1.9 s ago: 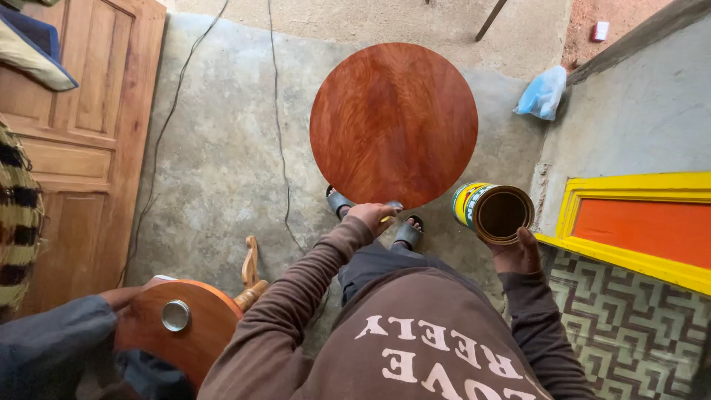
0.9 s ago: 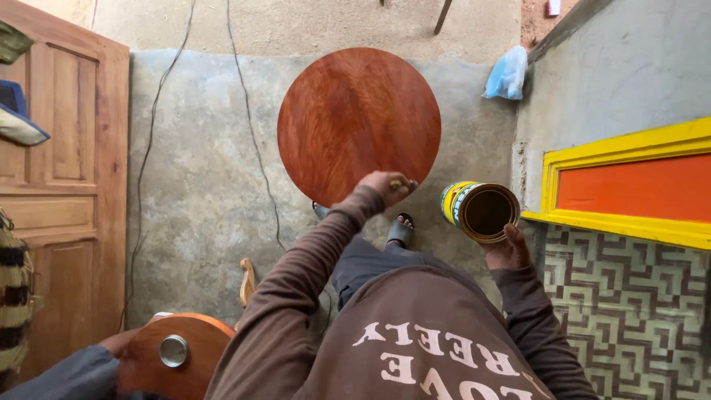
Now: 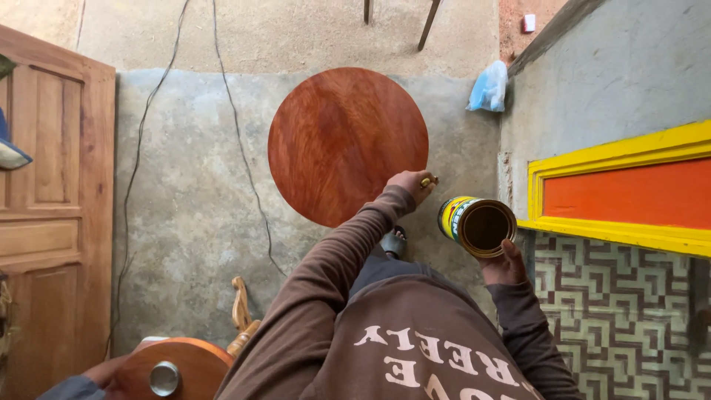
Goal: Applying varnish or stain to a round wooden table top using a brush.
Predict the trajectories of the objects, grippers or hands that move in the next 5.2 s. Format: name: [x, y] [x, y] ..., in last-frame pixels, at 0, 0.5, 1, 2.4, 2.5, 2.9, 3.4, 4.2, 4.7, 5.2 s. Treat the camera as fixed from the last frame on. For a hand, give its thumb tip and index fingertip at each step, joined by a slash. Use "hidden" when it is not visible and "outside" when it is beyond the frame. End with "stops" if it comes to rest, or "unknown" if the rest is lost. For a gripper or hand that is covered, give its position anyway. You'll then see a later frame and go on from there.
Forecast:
small paintbrush with blue and yellow handle: [429, 181] [412, 168] [409, 175] [426, 213] [429, 213] [417, 184] [420, 206] [400, 166] [427, 215] [396, 179]
open yellow varnish can: [478, 226] [483, 231] [492, 218] [521, 192] [520, 191] [519, 191] [514, 188] [515, 194] [513, 186] [515, 188]
left hand: [434, 186]/[431, 182] [414, 166]/[411, 161] [412, 188]/[413, 184] [433, 223]/[428, 217] [434, 220]/[427, 211] [419, 188]/[413, 182] [425, 223]/[425, 213] [406, 174]/[400, 166] [429, 222]/[426, 214] [399, 187]/[395, 179]
right hand: [507, 240]/[491, 218] [509, 247]/[496, 224] [522, 231]/[503, 211] [558, 195]/[527, 174] [558, 193]/[526, 175] [555, 192]/[524, 172] [549, 189]/[522, 173] stops

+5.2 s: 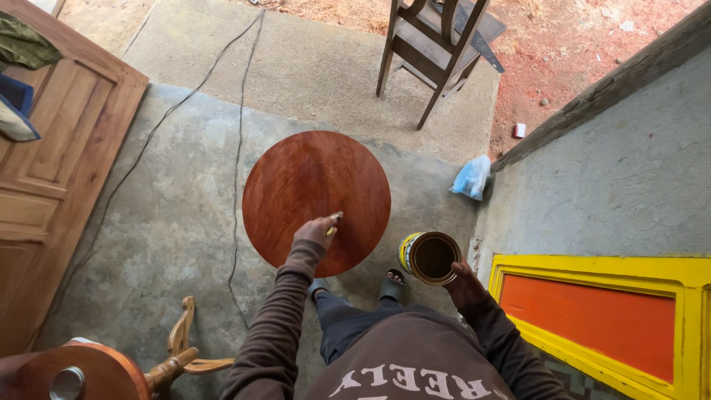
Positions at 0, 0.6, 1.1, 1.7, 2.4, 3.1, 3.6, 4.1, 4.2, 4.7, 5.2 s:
small paintbrush with blue and yellow handle: [334, 221] [357, 254] [351, 215] [363, 221] [342, 236] [309, 205] [323, 225] [344, 258] [349, 264] [347, 249] [343, 249]
open yellow varnish can: [431, 257] [432, 256] [432, 257] [436, 253] [431, 244] [426, 242] [450, 185] [465, 140] [460, 156] [450, 221] [444, 231]
left hand: [335, 229]/[334, 221] [357, 258]/[356, 252] [352, 220]/[350, 213] [366, 219]/[365, 215] [344, 252]/[346, 243] [311, 212]/[313, 202] [327, 237]/[326, 227] [345, 270]/[347, 262] [348, 276]/[352, 267] [347, 254]/[348, 247] [346, 265]/[347, 260]
right hand: [455, 263]/[445, 247] [456, 263]/[444, 248] [456, 264]/[443, 247] [461, 259]/[443, 245] [457, 249]/[438, 234] [451, 244]/[435, 233] [485, 189]/[460, 174] [506, 143]/[476, 129] [497, 159]/[468, 143] [479, 227]/[459, 212] [471, 239]/[452, 224]

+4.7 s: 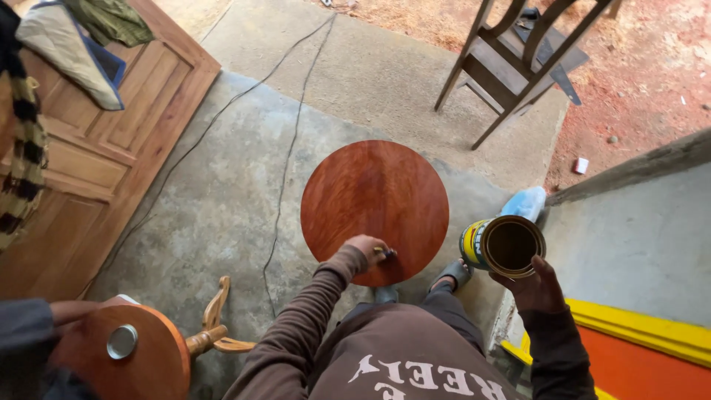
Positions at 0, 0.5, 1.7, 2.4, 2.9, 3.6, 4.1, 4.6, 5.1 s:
small paintbrush with blue and yellow handle: [384, 252] [381, 252] [410, 262] [403, 221] [411, 231] [419, 251] [415, 184] [418, 211] [393, 188]
open yellow varnish can: [504, 244] [494, 253] [488, 259] [494, 271] [495, 268] [502, 272] [525, 262] [535, 212] [508, 191]
left hand: [385, 257]/[386, 251] [382, 268]/[383, 263] [410, 268]/[413, 261] [405, 231]/[408, 224] [412, 233]/[411, 229] [414, 253]/[417, 246] [417, 190]/[419, 185] [420, 223]/[423, 220] [397, 188]/[395, 183]
right hand: [537, 257]/[514, 237] [525, 266]/[503, 247] [519, 271]/[499, 255] [524, 285]/[504, 269] [526, 283]/[506, 264] [535, 288]/[513, 265] [560, 274]/[535, 257] [574, 219]/[543, 204] [544, 191]/[516, 181]

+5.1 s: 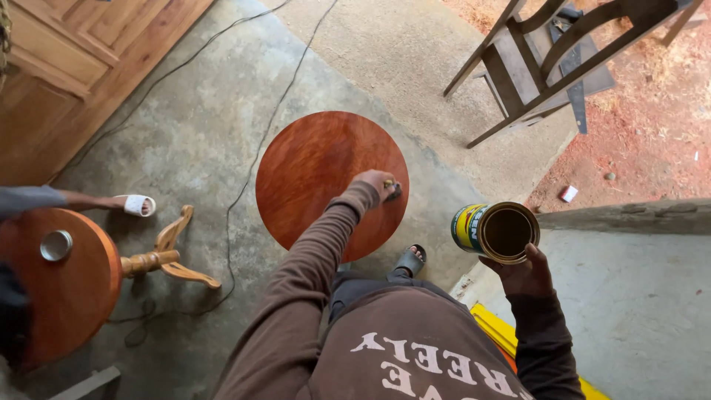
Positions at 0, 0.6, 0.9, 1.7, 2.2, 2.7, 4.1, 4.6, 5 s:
small paintbrush with blue and yellow handle: [392, 188] [373, 207] [370, 221] [369, 184] [381, 220] [373, 153] [350, 133] [359, 150] [343, 135]
open yellow varnish can: [498, 231] [490, 219] [483, 215] [473, 223] [472, 226] [469, 232] stops
left hand: [395, 190]/[395, 184] [374, 221]/[378, 214] [375, 222]/[372, 219] [366, 188]/[374, 177] [380, 223]/[383, 222] [372, 155]/[373, 150] [352, 132]/[352, 133] [361, 149]/[360, 145] [340, 132]/[340, 129]
right hand: [530, 243]/[508, 223] [522, 228]/[497, 210] [514, 223]/[491, 205] [505, 234]/[484, 212] [503, 238]/[483, 217] [499, 244]/[478, 226] [499, 247]/[477, 229] stops

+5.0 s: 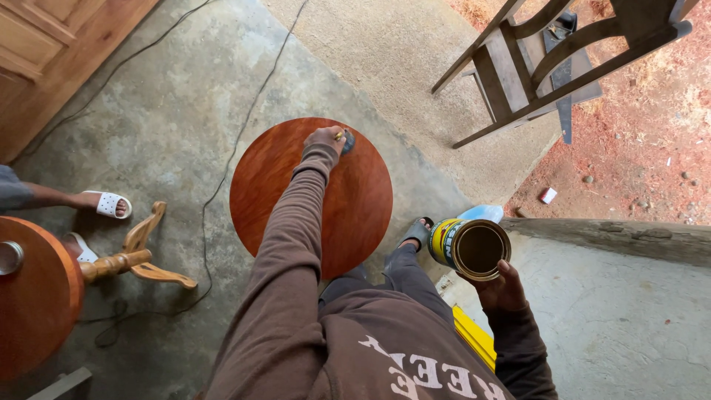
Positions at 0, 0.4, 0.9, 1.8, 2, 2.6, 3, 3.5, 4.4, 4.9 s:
small paintbrush with blue and yellow handle: [344, 139] [358, 148] [372, 155] [378, 175] [386, 206] [363, 177] [384, 233] [338, 198] [305, 170] [333, 228]
left hand: [342, 136]/[341, 133] [364, 158]/[365, 152] [377, 165]/[378, 160] [378, 186]/[382, 182] [381, 213]/[387, 205] [363, 184]/[367, 171] [378, 242]/[383, 232] [342, 206]/[340, 199] [307, 178]/[302, 172] [333, 229]/[331, 221]

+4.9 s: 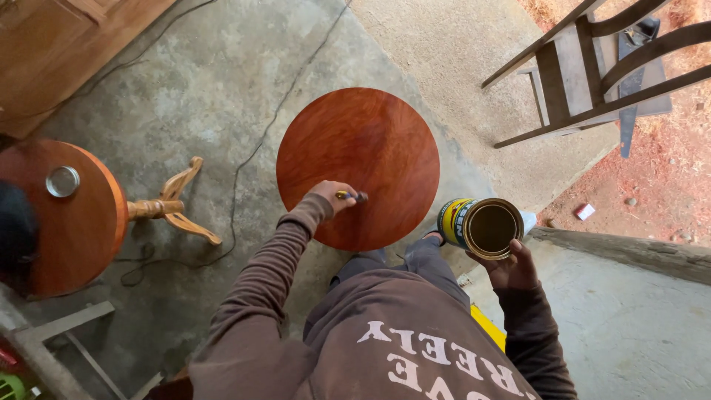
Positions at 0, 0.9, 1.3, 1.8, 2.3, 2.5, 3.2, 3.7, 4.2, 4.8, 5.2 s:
small paintbrush with blue and yellow handle: [352, 196] [355, 173] [363, 138] [375, 95] [373, 149] [375, 106] [381, 182] [367, 106] [366, 186] [357, 136] [361, 181]
left hand: [351, 197]/[351, 189] [357, 181]/[357, 172] [366, 139]/[366, 133] [377, 102]/[378, 96] [376, 149]/[374, 139] [378, 110]/[380, 106] [382, 184]/[386, 179] [367, 112]/[368, 104] [365, 192]/[366, 186] [356, 143]/[357, 135] [359, 191]/[360, 184]

